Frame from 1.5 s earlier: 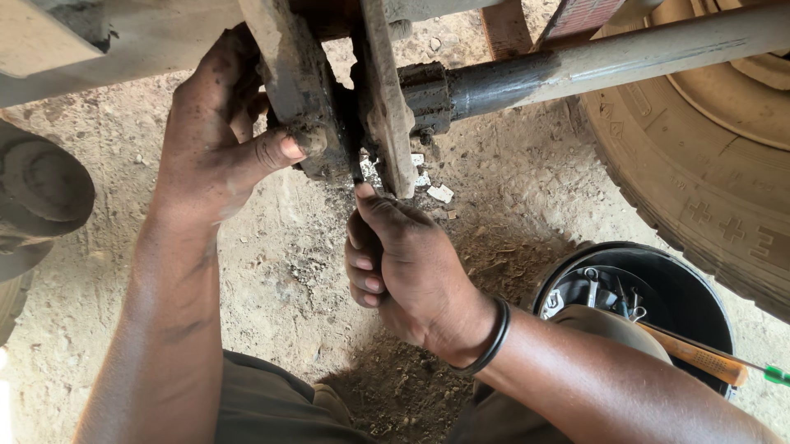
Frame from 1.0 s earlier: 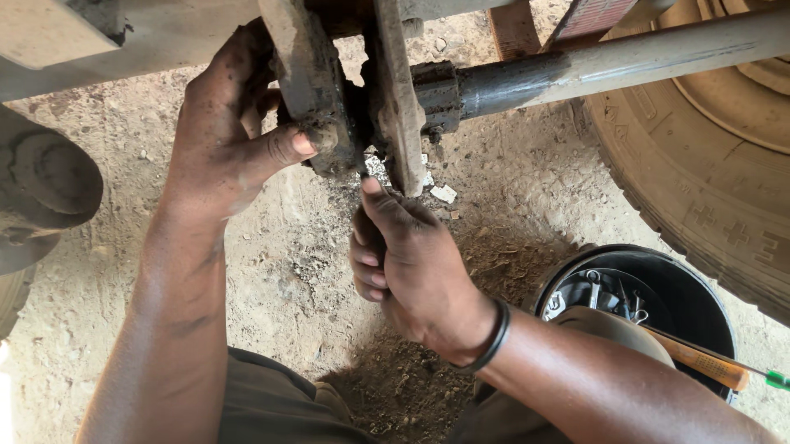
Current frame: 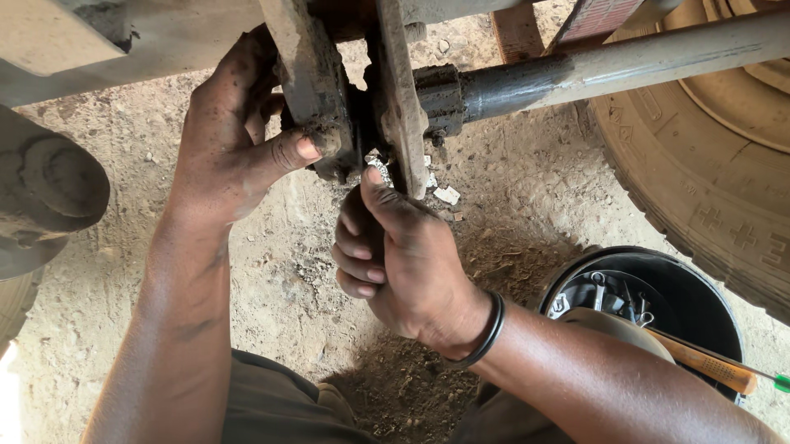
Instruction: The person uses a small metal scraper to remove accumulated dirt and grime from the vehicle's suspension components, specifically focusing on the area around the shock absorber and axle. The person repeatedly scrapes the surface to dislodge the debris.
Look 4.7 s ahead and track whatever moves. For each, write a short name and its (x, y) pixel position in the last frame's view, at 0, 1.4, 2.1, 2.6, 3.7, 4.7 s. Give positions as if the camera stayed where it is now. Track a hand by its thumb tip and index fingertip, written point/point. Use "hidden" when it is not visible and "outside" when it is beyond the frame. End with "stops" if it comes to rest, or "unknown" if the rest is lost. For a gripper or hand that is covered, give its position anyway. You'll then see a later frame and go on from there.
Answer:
thin flat metal scraper: (362, 164) (366, 180) (361, 169) (365, 193) (372, 187) (382, 208)
left hand: (316, 151)/(301, 31) (313, 153)/(297, 36) (312, 154)/(291, 34) (311, 158)/(288, 36) (317, 161)/(300, 46) (333, 162)/(282, 49)
right hand: (379, 174)/(373, 234) (380, 185)/(395, 238) (369, 182)/(389, 236) (378, 197)/(392, 247) (374, 204)/(376, 238) (386, 205)/(366, 236)

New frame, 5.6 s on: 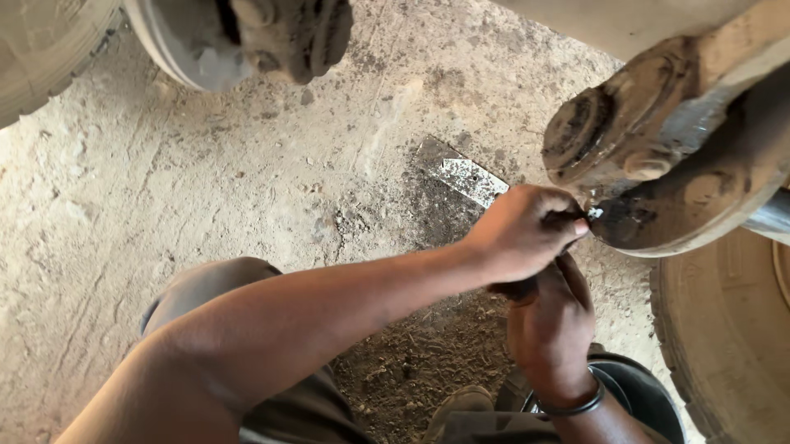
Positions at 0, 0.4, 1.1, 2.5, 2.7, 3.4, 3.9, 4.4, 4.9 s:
thin flat metal scraper: (563, 257) (568, 270) (577, 299) (718, 289) (715, 289) (668, 258) (699, 296) (733, 297) (697, 295)
left hand: (581, 231)/(582, 235) (600, 228)/(599, 240) (600, 233)/(601, 260) (590, 270)/(630, 200) (592, 268)/(626, 202) (580, 249)/(619, 185) (577, 270)/(618, 198) (595, 280)/(632, 196) (586, 278)/(630, 215)
right hand: (534, 260)/(524, 250) (531, 298)/(535, 289) (578, 309)/(604, 283) (698, 281)/(707, 297) (692, 279)/(708, 298) (656, 239)/(666, 248) (663, 254)/(688, 265) (689, 261)/(705, 276) (680, 271)/(685, 302)

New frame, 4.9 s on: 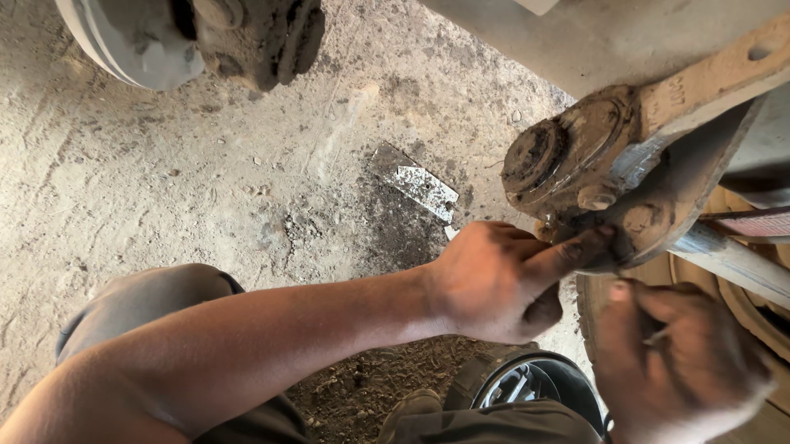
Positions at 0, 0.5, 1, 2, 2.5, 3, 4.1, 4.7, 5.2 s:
thin flat metal scraper: (639, 308) (664, 302) (624, 254) (598, 256) (614, 260) (632, 265) (622, 328) (634, 331) (629, 283)
left hand: (547, 287)/(597, 230) (643, 141)/(608, 69) (655, 156)/(645, 83) (652, 150)/(644, 71) (663, 150)/(651, 71) (664, 148)/(651, 73) (661, 152)/(652, 77) (660, 145)/(648, 79) (656, 148)/(637, 88)
right hand: (627, 285)/(629, 314) (648, 264)/(662, 276) (632, 280)/(640, 265) (604, 284)/(620, 314) (623, 293)/(617, 318) (615, 301)/(632, 305) (617, 313)/(618, 326) (622, 289)/(616, 302) (614, 258)/(627, 266)

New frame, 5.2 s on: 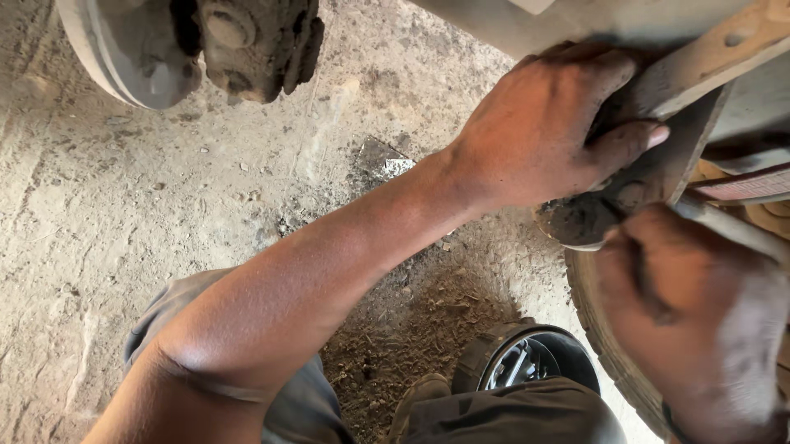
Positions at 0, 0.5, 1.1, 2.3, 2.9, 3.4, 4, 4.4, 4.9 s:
thin flat metal scraper: (637, 259) (655, 230) (625, 240) (672, 253) (641, 277) (599, 275) (611, 286) (610, 293) (616, 305)
left hand: (655, 135)/(633, 80) (653, 129)/(639, 66) (654, 130)/(625, 84) (665, 134)/(649, 64) (658, 130)/(630, 79) (655, 132)/(632, 76) (652, 126)/(623, 82) (652, 130)/(629, 81) (639, 127)/(622, 80)
right hand: (621, 238)/(633, 244) (620, 219)/(628, 210) (609, 228)/(628, 238) (622, 204)/(637, 213) (613, 247)/(619, 270) (606, 262)/(604, 286) (607, 257)/(601, 281) (606, 278)/(609, 303) (592, 269)/(600, 290)

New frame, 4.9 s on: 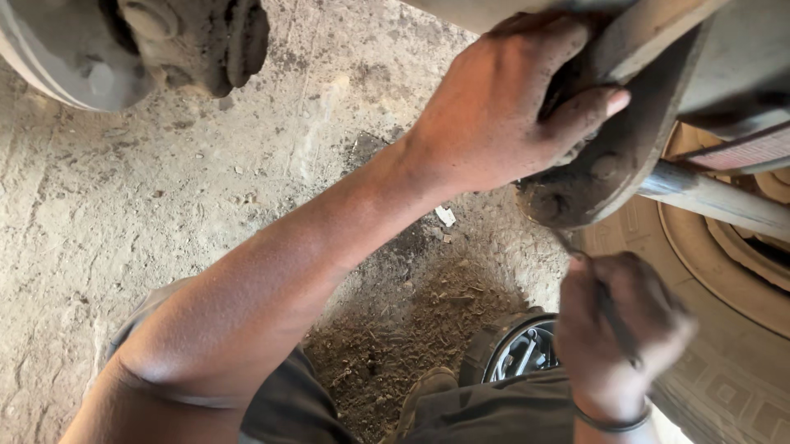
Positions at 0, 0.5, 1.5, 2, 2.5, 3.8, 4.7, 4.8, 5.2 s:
thin flat metal scraper: (601, 296) (564, 277) (584, 299) (546, 226) (523, 233) (533, 254) (543, 263) (550, 270) (537, 229)
left hand: (612, 104)/(592, 55) (616, 107)/(597, 48) (594, 174)/(580, 140) (541, 244)/(529, 237) (527, 221)/(516, 234) (532, 231)/(531, 250) (545, 234)/(537, 251) (544, 251)/(557, 259) (538, 242)/(530, 245)
right hand: (575, 259)/(584, 281) (557, 263)/(569, 292) (566, 248)/(580, 269) (519, 261)/(520, 252) (513, 270)/(494, 267) (523, 287)/(509, 303) (534, 302)/(529, 320) (532, 308)/(524, 322) (524, 313)/(508, 320)

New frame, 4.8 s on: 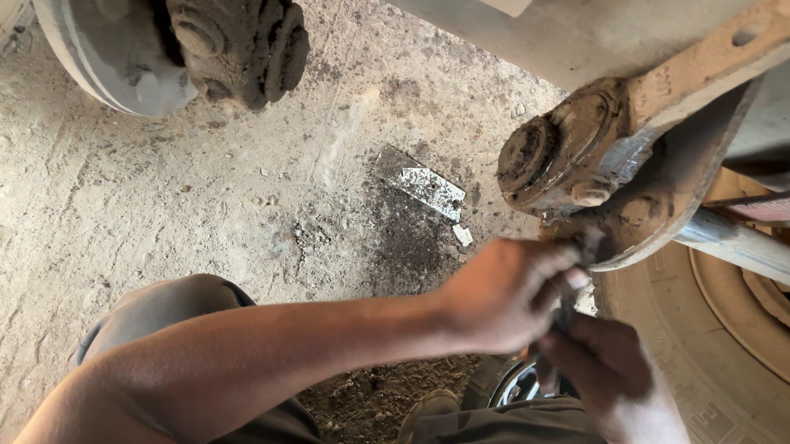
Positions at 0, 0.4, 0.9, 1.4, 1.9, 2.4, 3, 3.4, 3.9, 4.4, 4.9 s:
thin flat metal scraper: (568, 300) (557, 256) (575, 257) (547, 266) (569, 266) hidden hidden hidden (570, 269) (565, 260) hidden
left hand: (562, 280)/(575, 290) (557, 270)/(548, 273) (562, 285)/(559, 267) (539, 307)/(522, 285) (553, 297)/(537, 284) (558, 263)/(548, 260) (541, 273)/(533, 274) (545, 278)/(535, 269) (554, 289)/(537, 288) (542, 278)/(536, 269) (547, 275)/(537, 259)
right hand: (545, 337)/(536, 350) (537, 341)/(520, 345) (522, 338)/(513, 334) (511, 338)/(508, 329) (513, 343)/(510, 332) (498, 330)/(500, 320) (492, 327)/(490, 306) (499, 332)/(494, 306) (495, 337)/(487, 331) (493, 329)/(486, 314) (495, 319)/(483, 285)

